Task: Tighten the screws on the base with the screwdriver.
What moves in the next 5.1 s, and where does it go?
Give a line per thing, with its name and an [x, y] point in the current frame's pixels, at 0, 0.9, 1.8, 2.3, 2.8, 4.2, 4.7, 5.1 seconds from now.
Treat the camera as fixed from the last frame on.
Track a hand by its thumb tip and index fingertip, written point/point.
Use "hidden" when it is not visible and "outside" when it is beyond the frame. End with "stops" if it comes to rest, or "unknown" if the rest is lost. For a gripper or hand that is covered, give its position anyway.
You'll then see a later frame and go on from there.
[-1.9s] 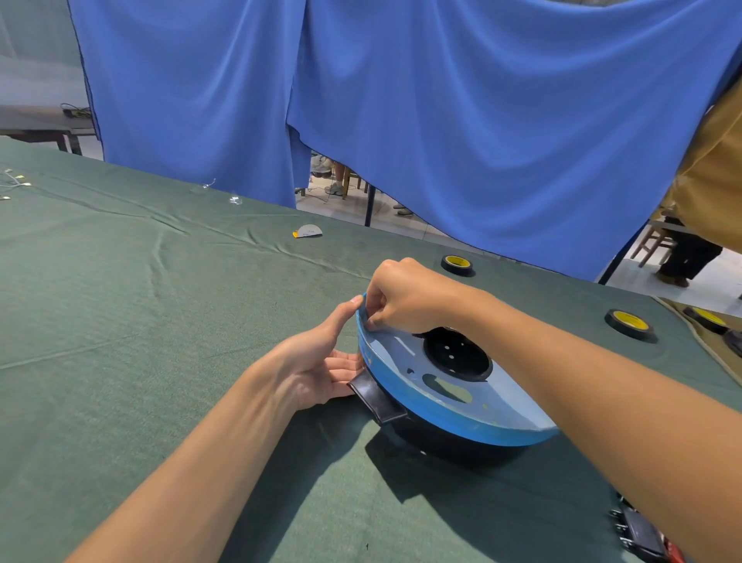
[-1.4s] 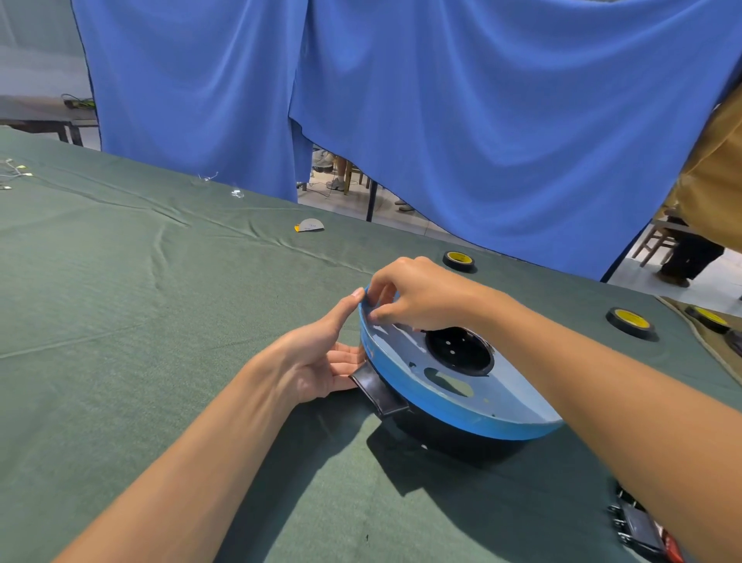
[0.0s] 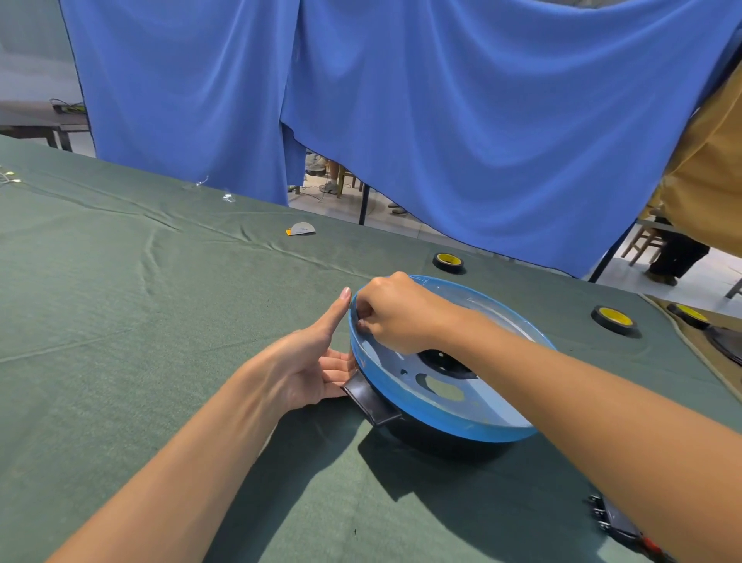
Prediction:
round blue and black appliance base: [448, 369] [462, 383] [412, 344] [423, 342] [435, 351] [501, 393] stops
yellow-handled screwdriver: hidden hidden [522, 334] [532, 326] [542, 318] [519, 318] [445, 300] [477, 295]
left hand: [362, 294]/[367, 354] [375, 339]/[366, 385] [341, 301]/[325, 352] [348, 305]/[333, 355] [359, 312]/[349, 364] [412, 345]/[386, 401] [394, 337]/[388, 404] [395, 335]/[388, 405]
right hand: [359, 316]/[366, 328] [646, 407]/[630, 416] [535, 336]/[526, 345] [503, 336]/[505, 340] [506, 330]/[520, 336] [518, 307]/[527, 304] [449, 262]/[454, 245] [468, 252]/[454, 237]

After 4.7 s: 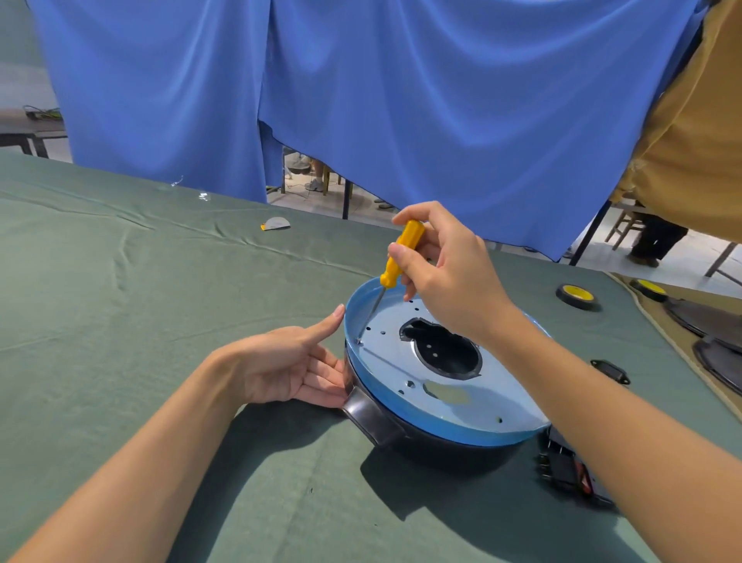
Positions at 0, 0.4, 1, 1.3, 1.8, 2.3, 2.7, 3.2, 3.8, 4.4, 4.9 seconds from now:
round blue and black appliance base: [446, 368] [444, 365] [450, 368] [448, 368] [444, 369] [443, 372] [443, 373] [446, 369] [446, 370] [452, 374] [454, 381]
yellow-handled screwdriver: [390, 276] [418, 270] [367, 332] [375, 333] [423, 271] [383, 273] [372, 281] [386, 286] [376, 282] [378, 287] [372, 305]
left hand: [349, 316]/[348, 379] [348, 313]/[347, 380] [348, 321]/[347, 376] [347, 311]/[348, 376] [345, 308]/[347, 381] [346, 307]/[350, 380] [349, 308]/[349, 381] [350, 307]/[347, 380] [352, 309]/[349, 382] [361, 324]/[331, 382] [352, 339]/[338, 386]
right hand: [391, 241]/[395, 225] [408, 230]/[392, 217] [343, 361]/[385, 380] [344, 367]/[389, 384] [414, 238]/[374, 203] [375, 238]/[373, 203] [357, 253]/[360, 226] [375, 256]/[385, 261] [364, 259]/[380, 263] [346, 259]/[378, 270] [339, 278]/[369, 285]

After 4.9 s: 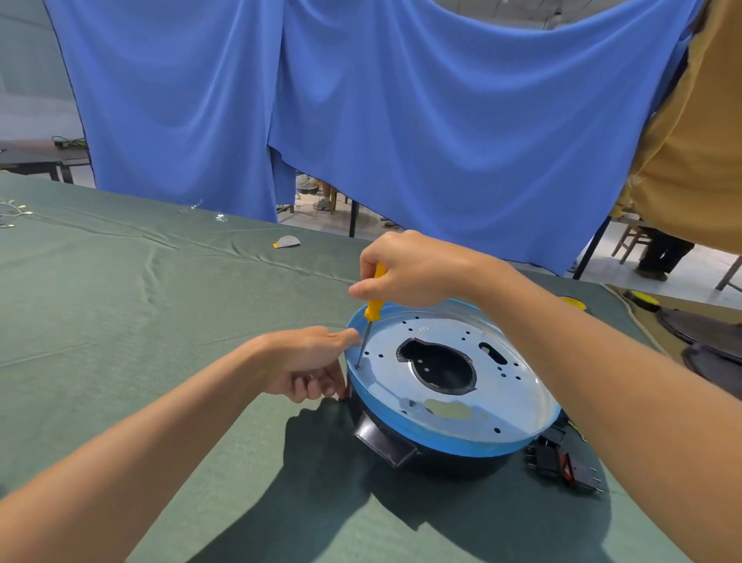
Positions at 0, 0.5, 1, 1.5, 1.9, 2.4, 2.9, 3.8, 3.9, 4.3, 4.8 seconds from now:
yellow-handled screwdriver: [373, 310] [376, 313] [371, 312] [361, 307] [364, 308] [367, 307] [365, 308] [365, 310] [366, 310] [359, 310] [358, 309]
left hand: [357, 343]/[344, 386] [347, 334]/[350, 323] [370, 327]/[382, 327] [364, 336]/[372, 335] [368, 336]/[372, 337] [370, 339]/[371, 337] [370, 338]/[371, 337] [367, 342]/[371, 342] [371, 342]/[371, 340] [364, 336]/[367, 340] [362, 340]/[364, 343]
right hand: [344, 287]/[370, 293] [355, 292]/[371, 289] [336, 273]/[374, 290] [343, 281]/[353, 248] [363, 292]/[350, 271] [354, 275]/[357, 258] [348, 279]/[343, 260] [345, 273]/[344, 264] [349, 272]/[346, 253] [345, 279]/[337, 264] [340, 273]/[339, 252]

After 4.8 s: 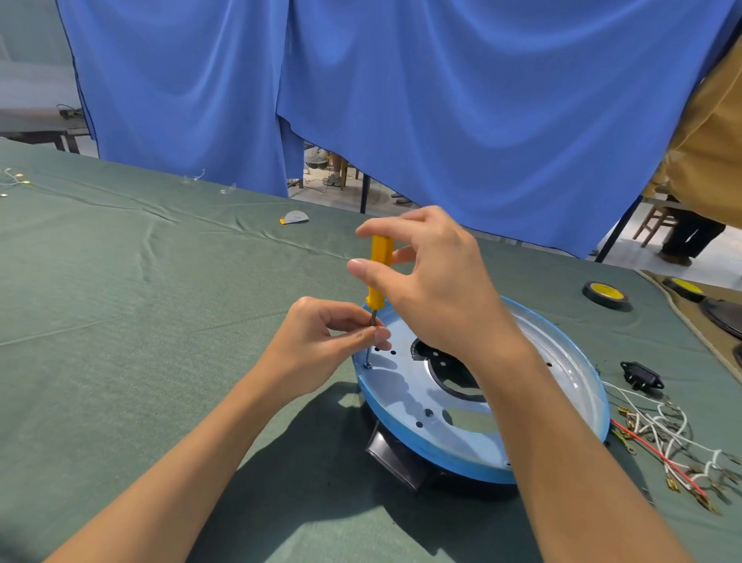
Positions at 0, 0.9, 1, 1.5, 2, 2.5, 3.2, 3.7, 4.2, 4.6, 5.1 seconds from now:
yellow-handled screwdriver: [376, 298] [383, 300] [382, 300] [386, 301] [387, 301] [384, 298] [395, 307] [381, 306] [391, 310] [389, 304] [392, 303]
left hand: [378, 332]/[381, 335] [383, 340]/[386, 336] [383, 339]/[386, 337] [385, 340]/[390, 338] [385, 339]/[389, 334] [378, 324]/[380, 305] [367, 319]/[389, 320] [364, 317]/[389, 319] [368, 316]/[394, 321] stops
right hand: [355, 255]/[354, 230] [365, 256]/[364, 221] [374, 264]/[362, 224] [378, 256]/[371, 228] [388, 260]/[375, 238] [391, 267]/[385, 269] [363, 275]/[421, 286] [352, 277]/[395, 277] [371, 289]/[413, 297] [379, 309]/[379, 300] [372, 311]/[411, 305]

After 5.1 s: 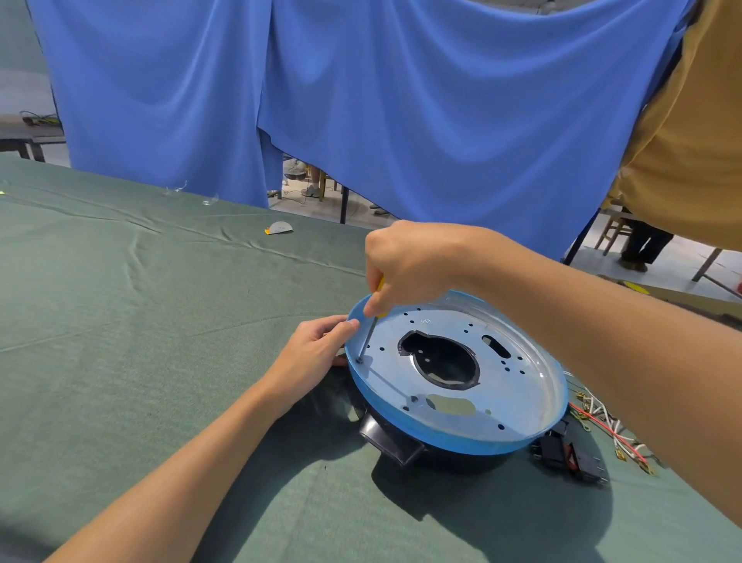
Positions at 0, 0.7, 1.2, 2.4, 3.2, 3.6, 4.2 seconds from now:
right hand: [361, 309]/[395, 304] [366, 307]/[376, 303] [360, 307]/[391, 310] [363, 317]/[372, 311] [370, 316]/[362, 307] [364, 308]/[380, 304] [365, 307]/[382, 304]

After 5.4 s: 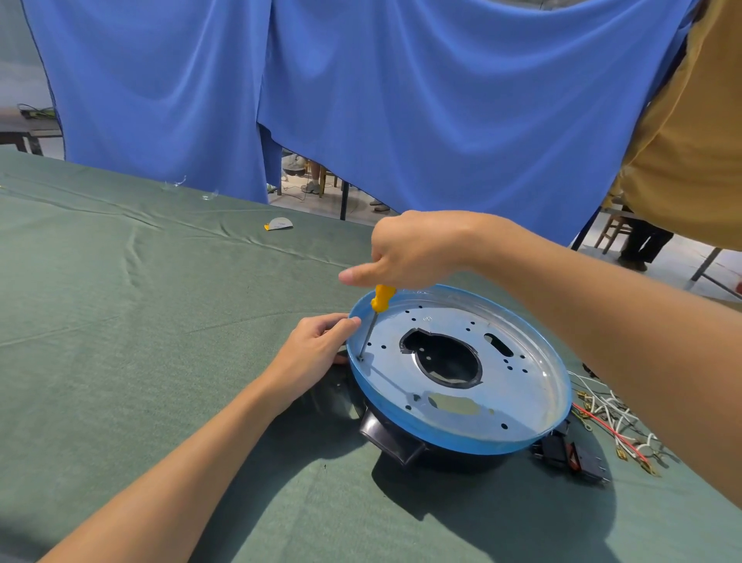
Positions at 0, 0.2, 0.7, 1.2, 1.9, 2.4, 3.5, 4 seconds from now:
yellow-handled screwdriver: [381, 301] [377, 300] [379, 302] [380, 300] [378, 296] [402, 271] [445, 360] [453, 353]
left hand: [357, 316]/[379, 328] [358, 316]/[378, 328] [357, 315]/[380, 326] [357, 315]/[379, 327] [334, 385]/[364, 372] [360, 316]/[366, 342] [369, 334]/[362, 347] [354, 316]/[365, 339]
right hand: [341, 277]/[401, 280] [363, 295]/[376, 289] [340, 288]/[390, 288] [351, 277]/[400, 280] [365, 299]/[366, 286] [385, 243]/[408, 265] [404, 348]/[413, 348] [410, 337]/[419, 339]

